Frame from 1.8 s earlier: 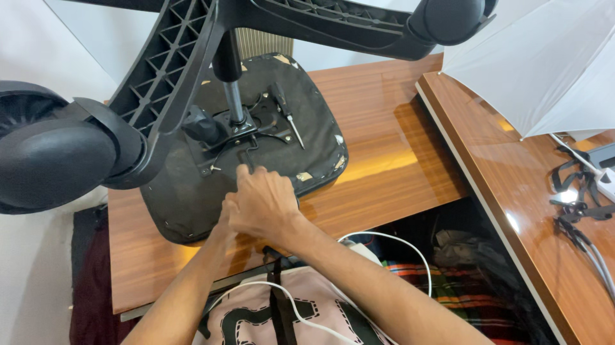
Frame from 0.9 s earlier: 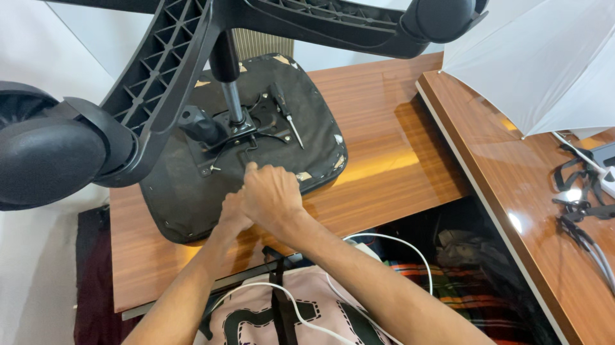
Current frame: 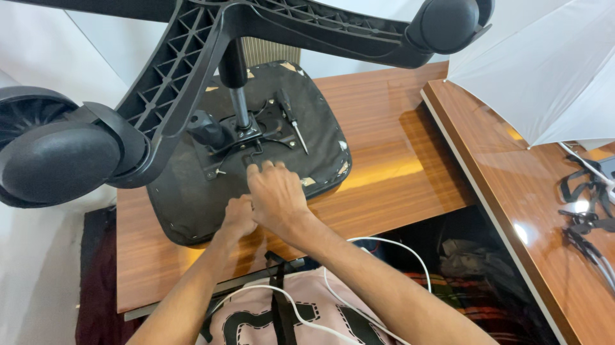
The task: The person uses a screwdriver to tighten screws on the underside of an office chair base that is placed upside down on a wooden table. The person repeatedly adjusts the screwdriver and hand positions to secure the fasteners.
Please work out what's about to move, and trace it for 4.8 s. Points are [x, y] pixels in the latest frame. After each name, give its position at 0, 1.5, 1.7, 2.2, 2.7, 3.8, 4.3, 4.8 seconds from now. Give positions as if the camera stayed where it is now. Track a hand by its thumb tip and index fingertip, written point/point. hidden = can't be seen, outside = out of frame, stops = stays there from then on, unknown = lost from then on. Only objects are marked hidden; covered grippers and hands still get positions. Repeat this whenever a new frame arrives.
small black hex key: [253, 169] [255, 166] [256, 184] [254, 167] [250, 172] [248, 181] [252, 167] [252, 168]
right hand: [253, 200]/[260, 181] [258, 199]/[264, 176] [259, 198]/[256, 186] [255, 198]/[260, 177] [239, 188]/[262, 182] [245, 198]/[249, 191] [251, 195]/[259, 174] [245, 190]/[265, 172]

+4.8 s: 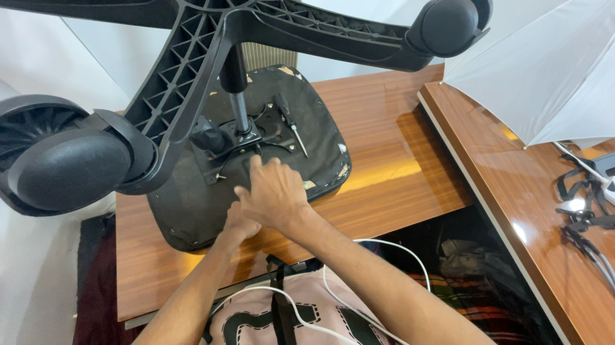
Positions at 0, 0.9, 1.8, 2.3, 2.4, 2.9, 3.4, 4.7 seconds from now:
small black hex key: [250, 170] [249, 172] [249, 168] [249, 172] [249, 171] [251, 169] [249, 185] [249, 169]
left hand: [268, 210]/[253, 198] [266, 209]/[256, 203] [265, 213]/[258, 213] [265, 210]/[258, 209] [266, 212]/[258, 212] [263, 216]/[256, 208] [263, 215]/[257, 209] [264, 215]/[258, 215]
right hand: [244, 193]/[263, 174] [245, 187]/[262, 176] [257, 196]/[257, 173] [247, 186]/[265, 179] [255, 190]/[263, 174] [252, 200]/[260, 180] [251, 202]/[253, 188] [253, 198]/[259, 177]

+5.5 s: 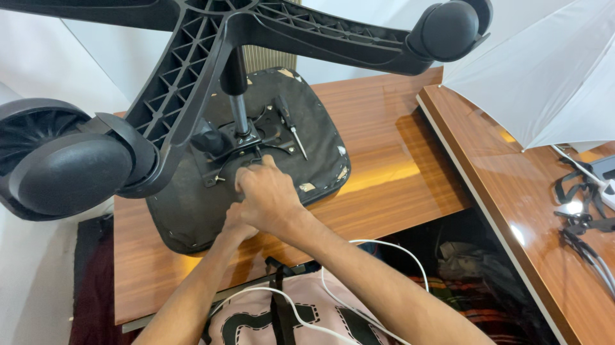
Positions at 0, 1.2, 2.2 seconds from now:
small black hex key: [244, 186] [250, 172] [251, 187]
right hand: [239, 206]/[246, 188] [253, 198]/[258, 183] [253, 204]/[253, 194]

